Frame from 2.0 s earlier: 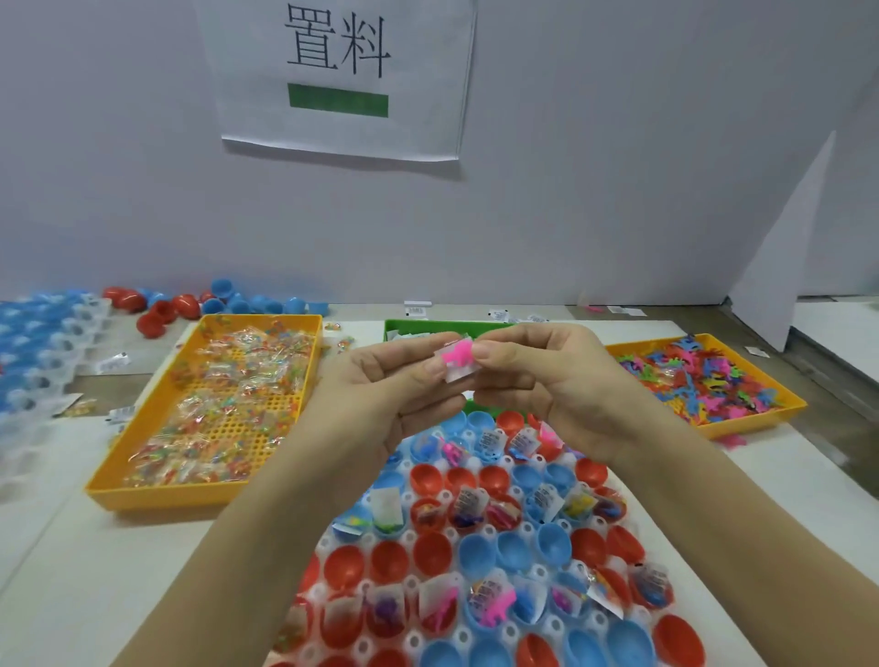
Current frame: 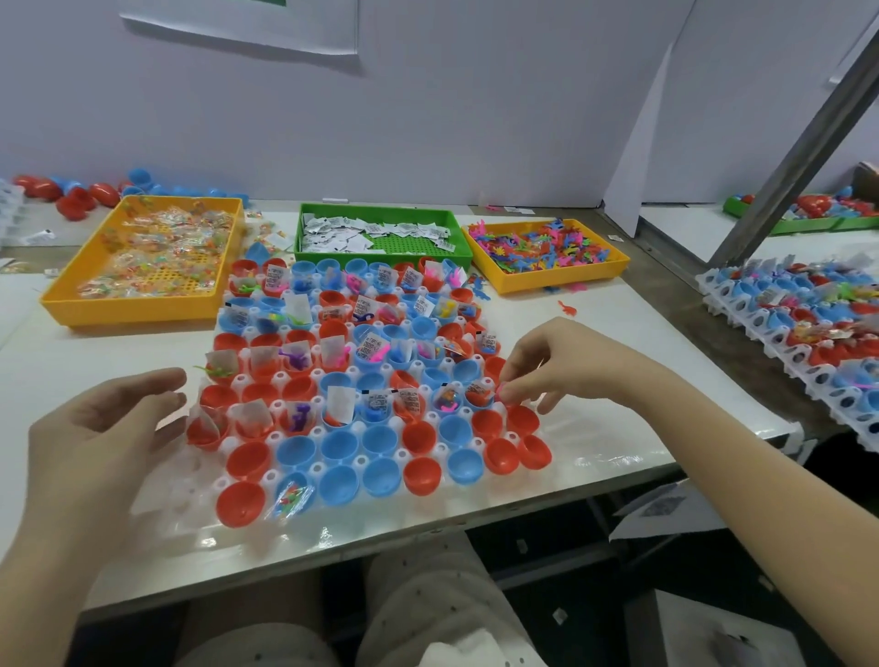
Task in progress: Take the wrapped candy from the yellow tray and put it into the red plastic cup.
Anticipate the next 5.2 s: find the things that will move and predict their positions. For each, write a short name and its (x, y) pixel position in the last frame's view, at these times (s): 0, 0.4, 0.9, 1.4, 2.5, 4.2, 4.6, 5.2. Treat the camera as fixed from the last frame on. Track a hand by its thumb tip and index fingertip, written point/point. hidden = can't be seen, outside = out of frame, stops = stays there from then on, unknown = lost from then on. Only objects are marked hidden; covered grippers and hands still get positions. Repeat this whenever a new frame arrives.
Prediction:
white paper slip: hidden hidden hidden hidden (346, 210) (313, 167) (321, 179) (332, 195)
left hand: (171, 392)/(180, 373) (156, 404)/(177, 390) (142, 252)/(136, 228) (161, 226)/(164, 233) (252, 173)/(252, 180) (309, 169)/(310, 162) unknown
right hand: (500, 396)/(502, 389) (510, 380)/(514, 362) (488, 280)/(484, 273) (378, 212)/(370, 205) (335, 200)/(342, 197) (421, 164)/(419, 158) (510, 271)/(509, 267) (437, 183)/(436, 154)

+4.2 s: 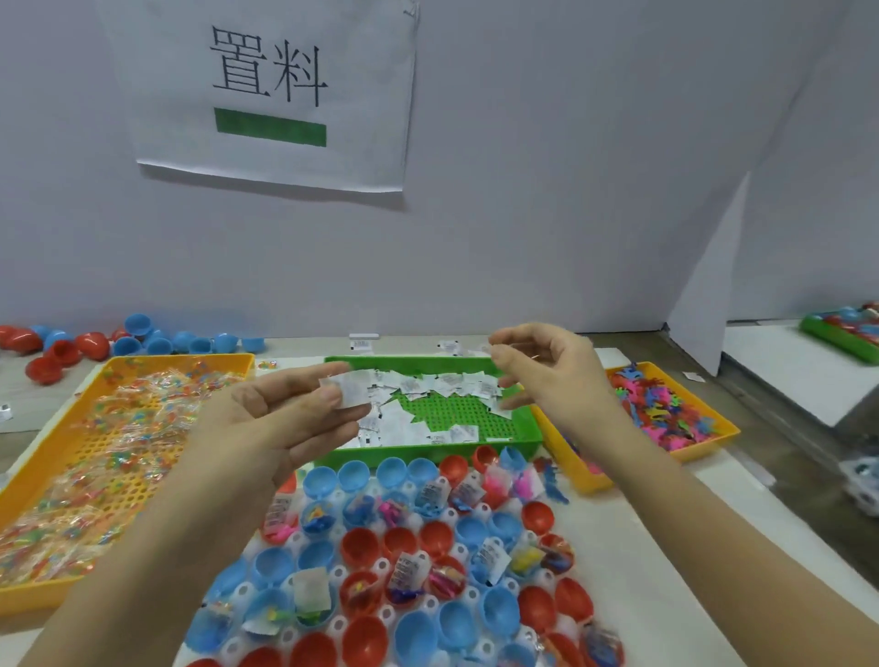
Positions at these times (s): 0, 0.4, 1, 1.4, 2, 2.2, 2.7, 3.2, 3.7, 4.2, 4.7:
white paper slip: (350, 389) (361, 395) (374, 401) (359, 394) hidden hidden hidden outside outside hidden hidden
blue plastic toy: hidden hidden (517, 390) (370, 402) (367, 431) (307, 558) hidden outside outside outside hidden
right hand: (490, 347)/(488, 342) (591, 453)/(588, 443) (521, 392)/(519, 350) (386, 398)/(383, 395) (385, 417)/(392, 409) (334, 506)/(356, 494) outside outside outside outside outside

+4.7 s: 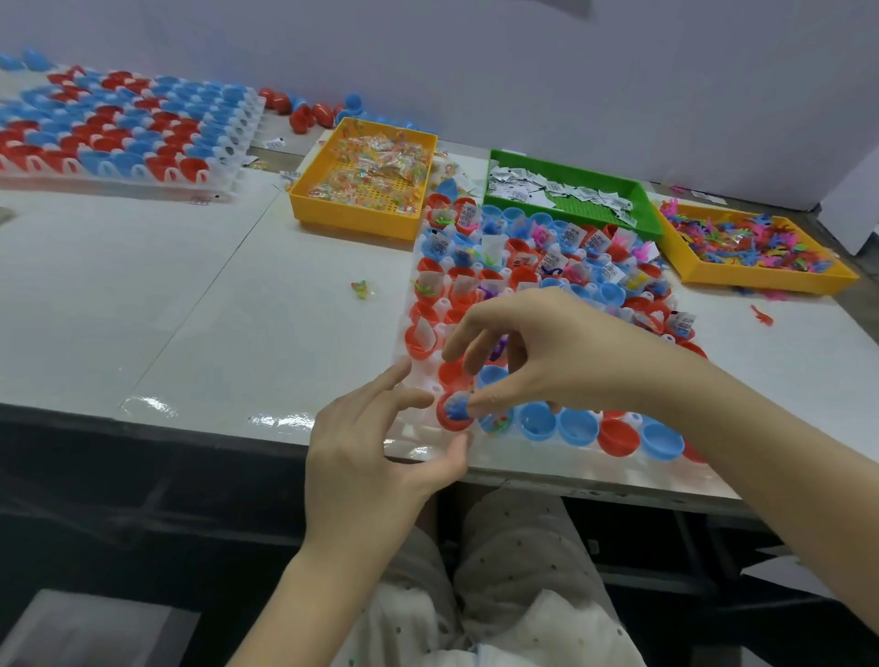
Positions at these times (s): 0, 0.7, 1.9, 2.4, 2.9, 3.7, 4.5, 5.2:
clear-wrapped candy: hidden hidden (384, 130) (376, 119) (501, 104) (551, 102) hidden hidden
white paper slip: hidden hidden hidden (554, 172) (541, 83) (562, 102) (558, 140) (596, 103)
left hand: (466, 433)/(434, 400) (370, 233)/(360, 194) (387, 131)/(373, 131) (378, 113)/(377, 110) (499, 81)/(506, 96) (558, 99)/(572, 95) (547, 153)/(557, 132) (589, 127)/(595, 109)
right hand: (457, 405)/(441, 362) (556, 263)/(526, 219) (520, 201)/(525, 191) (550, 175)/(552, 174) (549, 96)/(542, 98) (552, 111)/(547, 98) (706, 261)/(712, 251) (594, 116)/(580, 99)

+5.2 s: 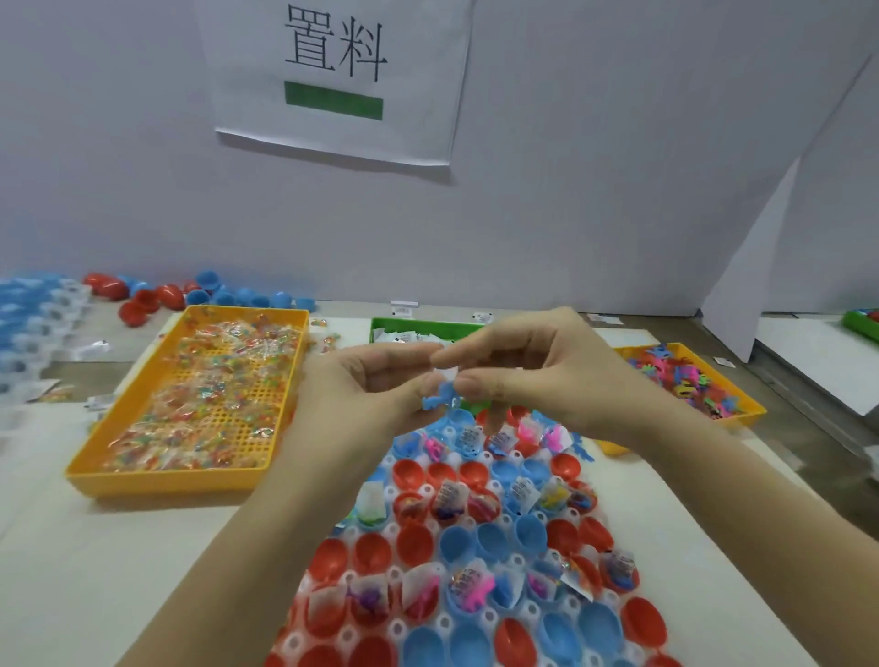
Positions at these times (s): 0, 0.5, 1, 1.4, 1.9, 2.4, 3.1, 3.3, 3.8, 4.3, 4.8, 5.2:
white paper slip: (448, 375) (451, 396) (449, 553) outside outside outside outside hidden hidden hidden hidden hidden
blue plastic toy: (441, 395) (448, 392) (461, 415) (399, 631) outside outside outside hidden hidden hidden hidden hidden
left hand: (452, 376)/(456, 350) (439, 391)/(454, 365) (464, 427)/(467, 386) (404, 602)/(342, 431) outside outside (101, 661)/(91, 561) (181, 409)/(183, 355) (257, 387)/(258, 382) (222, 348)/(219, 339) (214, 343)/(205, 349) (200, 353)/(197, 333)
right hand: (452, 381)/(430, 358) (456, 380)/(451, 339) (455, 392)/(437, 352) (417, 599)/(406, 571) outside outside outside (488, 626)/(454, 552) (434, 368)/(430, 355) (429, 383)/(420, 370) (429, 364)/(431, 365) (419, 376)/(427, 372)

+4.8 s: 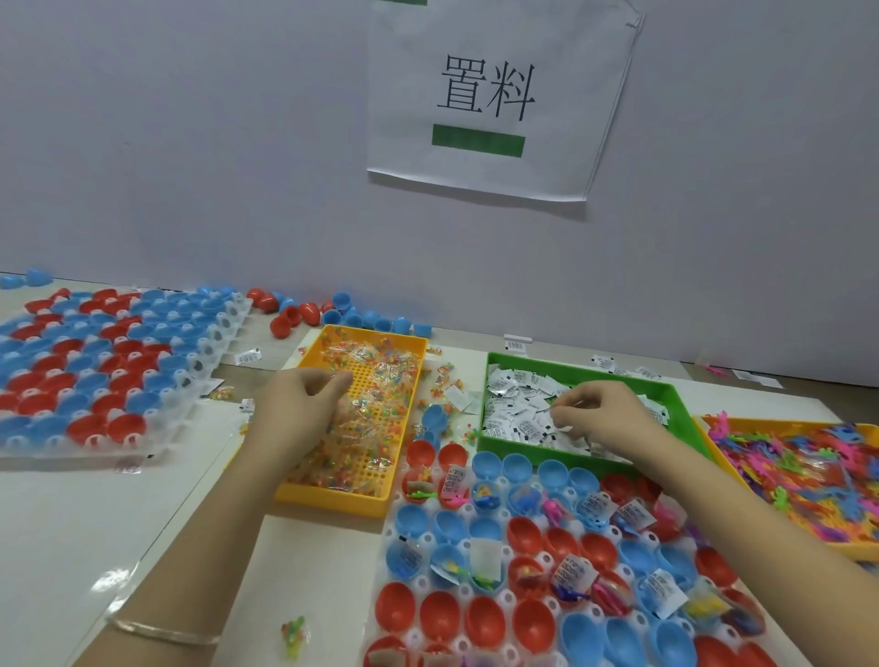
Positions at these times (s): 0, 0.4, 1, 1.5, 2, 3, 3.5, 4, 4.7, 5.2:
clear-wrapped candy: (339, 384) (340, 375) (488, 389) (500, 395) (517, 403) hidden hidden hidden hidden hidden
white printed paper slip: hidden (538, 420) (553, 359) (512, 403) (530, 399) (533, 387) (528, 381) (534, 391) (553, 408) (569, 404)
green plastic toy: hidden hidden hidden hidden hidden hidden hidden (785, 440) (560, 415) (575, 412)
left hand: (349, 366)/(338, 369) (337, 375)/(335, 355) (479, 396)/(488, 380) (494, 407)/(511, 393) (506, 413)/(530, 399) (524, 399)/(541, 386) (516, 395)/(536, 384) (518, 404)/(535, 391) (543, 416)/(572, 407) (574, 421)/(543, 342)
right hand: (549, 411)/(551, 413) (536, 423)/(546, 420) (564, 358)/(569, 360) (517, 397)/(520, 378) (534, 403)/(536, 383) (554, 368)/(563, 348) (772, 512)/(781, 499) (799, 440)/(799, 441) (572, 402)/(566, 394) (586, 415)/(579, 406)

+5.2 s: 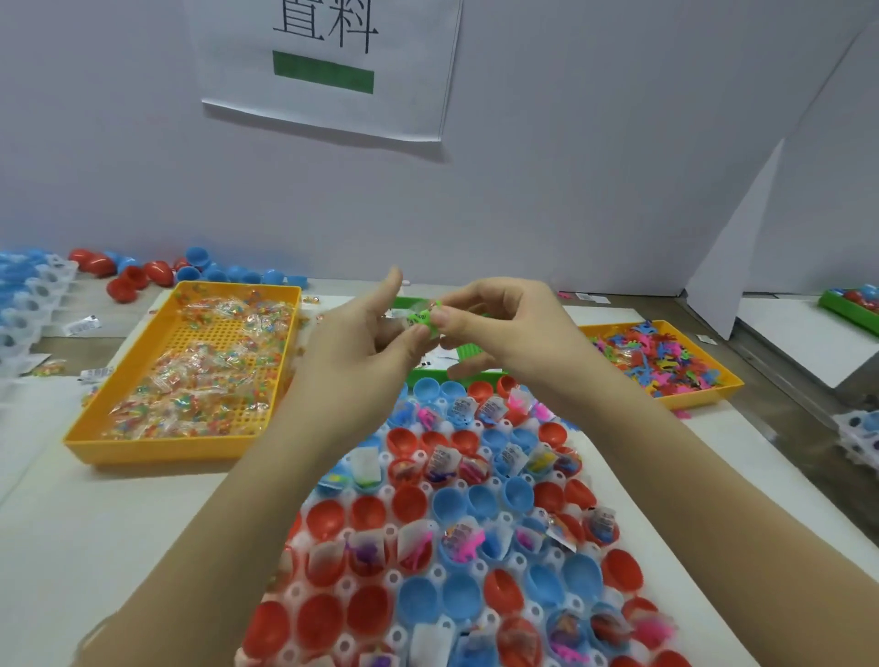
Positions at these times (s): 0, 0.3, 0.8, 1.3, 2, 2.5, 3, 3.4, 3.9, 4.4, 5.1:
white printed paper slip: (419, 314) (434, 419) outside outside hidden hidden hidden hidden hidden hidden hidden
green plastic toy: (424, 319) (434, 431) outside outside outside outside outside outside outside hidden hidden
left hand: (424, 327)/(396, 264) (443, 444)/(469, 418) outside outside outside outside outside/(170, 645) outside/(171, 626) (154, 652)/(178, 600) (219, 400)/(227, 364) (185, 274)/(212, 262)
right hand: (430, 318)/(428, 314) (445, 432)/(432, 397) outside outside outside outside outside outside outside outside/(505, 554) (417, 327)/(414, 319)

